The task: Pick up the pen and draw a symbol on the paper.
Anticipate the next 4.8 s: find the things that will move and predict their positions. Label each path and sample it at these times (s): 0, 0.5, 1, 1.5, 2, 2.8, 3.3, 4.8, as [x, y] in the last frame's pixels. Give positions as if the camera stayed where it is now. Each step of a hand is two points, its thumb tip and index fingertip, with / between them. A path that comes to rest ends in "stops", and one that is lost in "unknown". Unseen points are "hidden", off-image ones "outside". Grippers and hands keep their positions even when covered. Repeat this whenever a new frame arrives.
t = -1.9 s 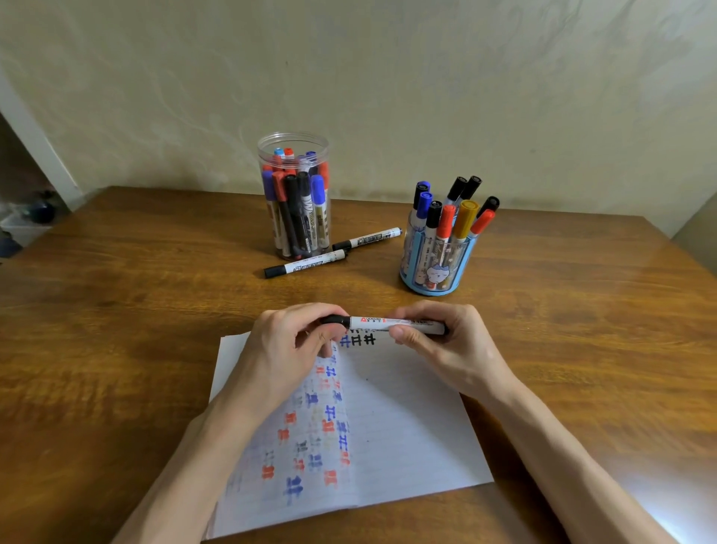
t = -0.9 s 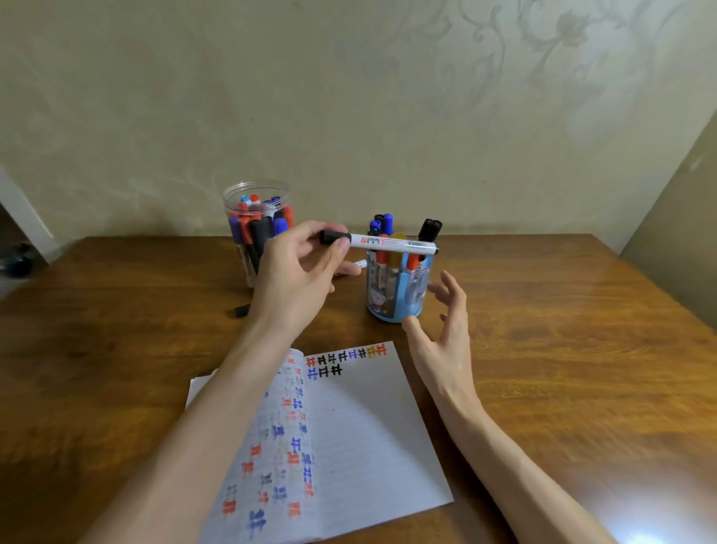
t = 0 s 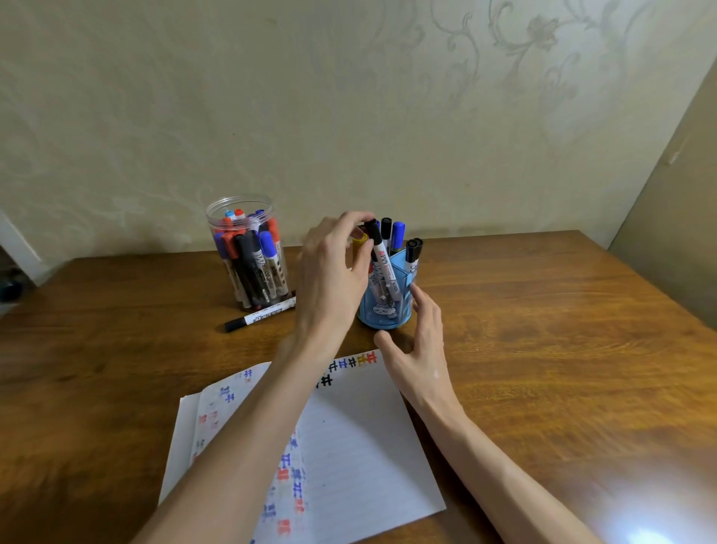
black-capped white marker with red lettering: [383, 260] [391, 276] stops
black-capped white marker with black label: [266, 313] [266, 313] [266, 313] [260, 323] [346, 341] [359, 343] [356, 342] [352, 346]
left hand: [368, 239]/[369, 212] [375, 280]/[384, 225] [313, 292]/[302, 250] [248, 333]/[242, 315] [338, 366]/[339, 341] [303, 351]/[304, 365] [303, 357]/[303, 366] [306, 360]/[304, 366]
right hand: [379, 331]/[409, 279] [375, 333]/[408, 280] [383, 331]/[400, 300] [370, 340]/[378, 309] [348, 334]/[343, 341] [347, 343]/[352, 348] [352, 343]/[352, 356] [348, 350]/[350, 365]

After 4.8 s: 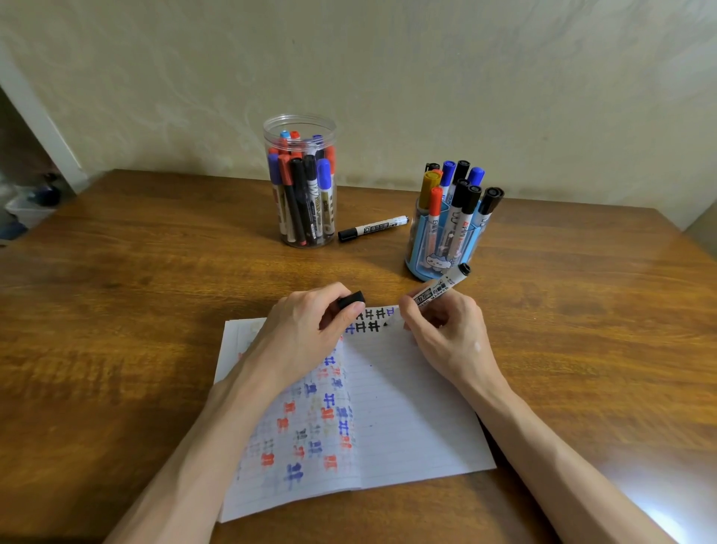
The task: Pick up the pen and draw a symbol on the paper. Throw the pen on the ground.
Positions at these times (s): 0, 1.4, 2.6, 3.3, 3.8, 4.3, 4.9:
black-capped white marker with black label: [434, 290] [400, 301] [326, 314] outside hidden hidden hidden
left hand: [361, 302]/[355, 308] [355, 299]/[362, 291] [327, 293]/[326, 286] outside outside/[12, 465] [321, 269]/[325, 254] [363, 241]/[353, 215]
right hand: [404, 298]/[407, 314] [406, 295]/[392, 298] [336, 355]/[325, 342] outside [173, 361]/[133, 351] [383, 320]/[369, 309] [412, 297]/[404, 283]

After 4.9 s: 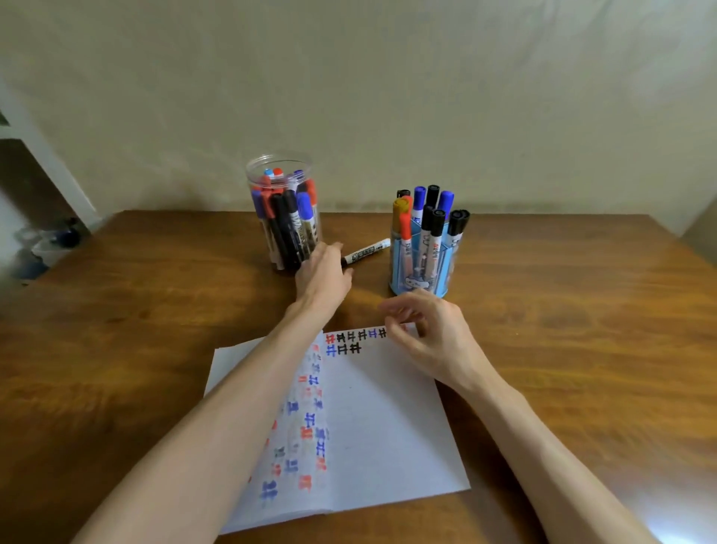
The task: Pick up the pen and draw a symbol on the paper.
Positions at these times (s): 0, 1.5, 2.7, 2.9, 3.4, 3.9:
black-capped white marker with black label: [362, 254] [426, 291] [414, 309] [416, 309] [419, 308] [411, 311]
left hand: [348, 265]/[337, 240] [318, 324]/[326, 323] [329, 342]/[331, 338] stops
right hand: [389, 318]/[381, 305] [400, 292]/[396, 298] [379, 324]/[381, 334] [379, 324]/[380, 333] [383, 325]/[383, 334] [377, 328]/[377, 339]

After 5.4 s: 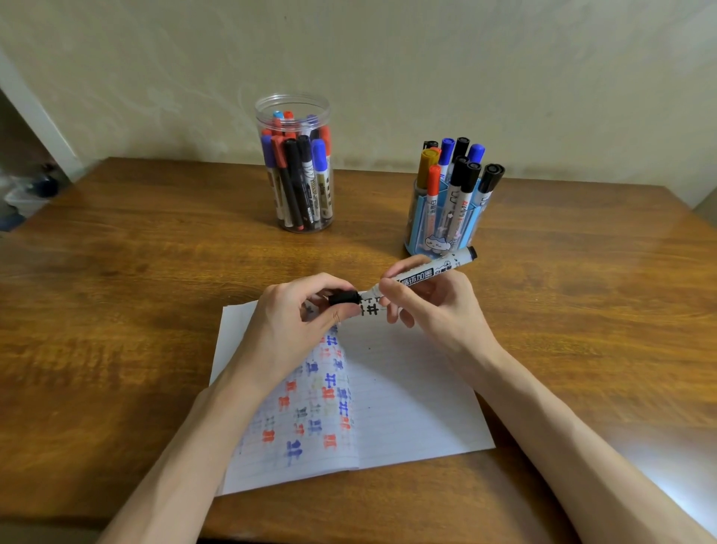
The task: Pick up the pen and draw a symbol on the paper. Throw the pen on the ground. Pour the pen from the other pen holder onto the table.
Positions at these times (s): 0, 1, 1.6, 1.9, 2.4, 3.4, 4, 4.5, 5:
black-capped white marker with black label: [423, 273] [386, 286] [385, 288] [333, 284] outside hidden hidden hidden hidden
blue pen holder: [444, 223] [444, 223] [444, 223] [444, 223] [444, 223] [444, 223] [444, 223] [444, 218] [430, 187]
left hand: [355, 311]/[358, 289] [334, 289]/[344, 263] [339, 293]/[344, 280] [314, 255]/[315, 248] outside outside/[29, 458] [353, 263]/[352, 237] [353, 252]/[346, 222] [342, 224]/[306, 195]
right hand: [385, 284]/[386, 284] [393, 293]/[391, 282] [388, 293]/[392, 289] [358, 316]/[350, 288] [185, 398]/[150, 385] [212, 357]/[185, 349] [395, 296]/[424, 253] [415, 237]/[478, 209] [405, 211]/[462, 182]

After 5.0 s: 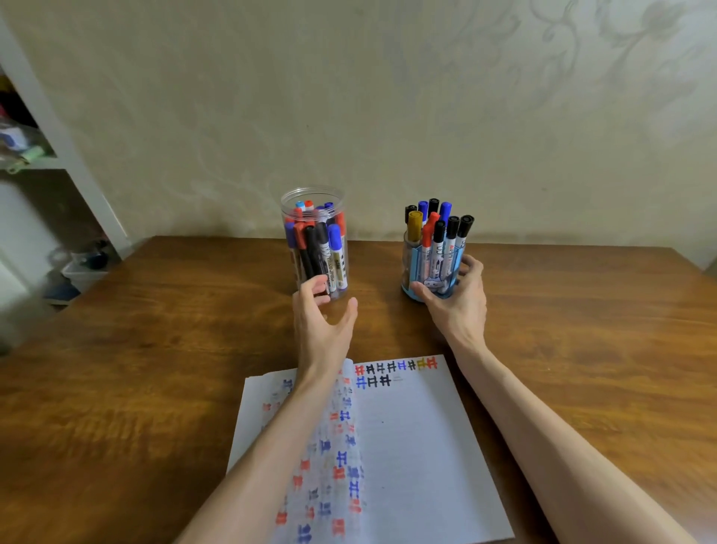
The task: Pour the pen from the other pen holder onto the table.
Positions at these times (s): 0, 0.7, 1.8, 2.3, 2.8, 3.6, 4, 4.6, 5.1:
clear plastic jar: [316, 242] [312, 245] [382, 279] [368, 264] [386, 241] [396, 246] [390, 252] [393, 239] [399, 234]
bunch of assorted markers: [317, 250] [314, 251] [388, 280] [348, 283] [349, 279] [324, 299] [329, 311] stops
left hand: [355, 297]/[322, 272] [350, 259]/[283, 241] [351, 283]/[313, 248] [348, 300]/[320, 266] [315, 279]/[323, 272] [297, 281]/[304, 272] [317, 294]/[316, 285] [322, 295]/[317, 283] [339, 312]/[333, 291]
right hand: [413, 283]/[465, 255] [428, 297]/[460, 263] [405, 268]/[438, 231] [371, 247]/[410, 195] [383, 219]/[415, 166] [396, 231]/[432, 176] [387, 235]/[425, 181] [382, 236]/[423, 172] [395, 230]/[437, 171]

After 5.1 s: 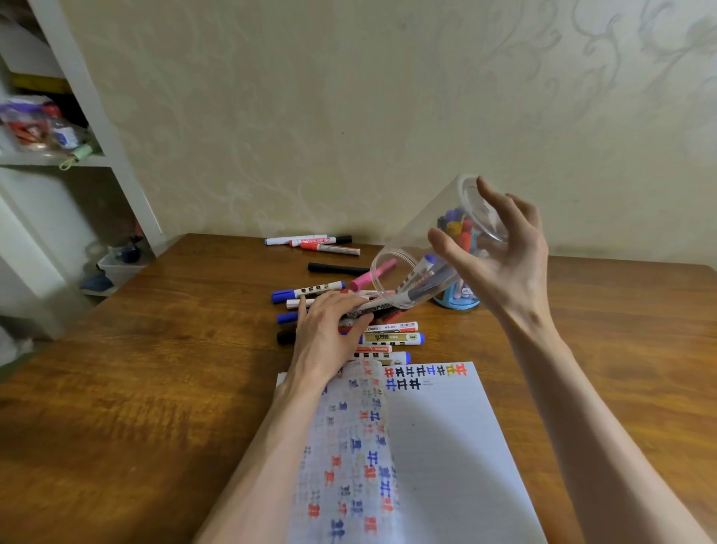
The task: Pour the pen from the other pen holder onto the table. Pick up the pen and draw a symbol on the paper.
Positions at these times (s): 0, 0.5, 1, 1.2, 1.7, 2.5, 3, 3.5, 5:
clear plastic jar: [439, 241] [450, 253] [446, 247] [447, 237] [446, 238] [427, 244] [369, 264] [253, 286] [252, 297]
left hand: [369, 315]/[364, 294] [382, 315]/[372, 289] [401, 330]/[387, 291] [403, 330]/[391, 292] [402, 325]/[358, 264] [410, 326]/[342, 241] [346, 271]/[308, 242] [278, 295]/[229, 239] [355, 316]/[353, 294]
right hand: [436, 237]/[479, 180] [441, 253]/[480, 188] [420, 252]/[470, 169] [421, 242]/[465, 161] [451, 227]/[511, 175] [455, 232]/[496, 201] [405, 305]/[415, 262] [346, 330]/[347, 294] [364, 369]/[369, 357]

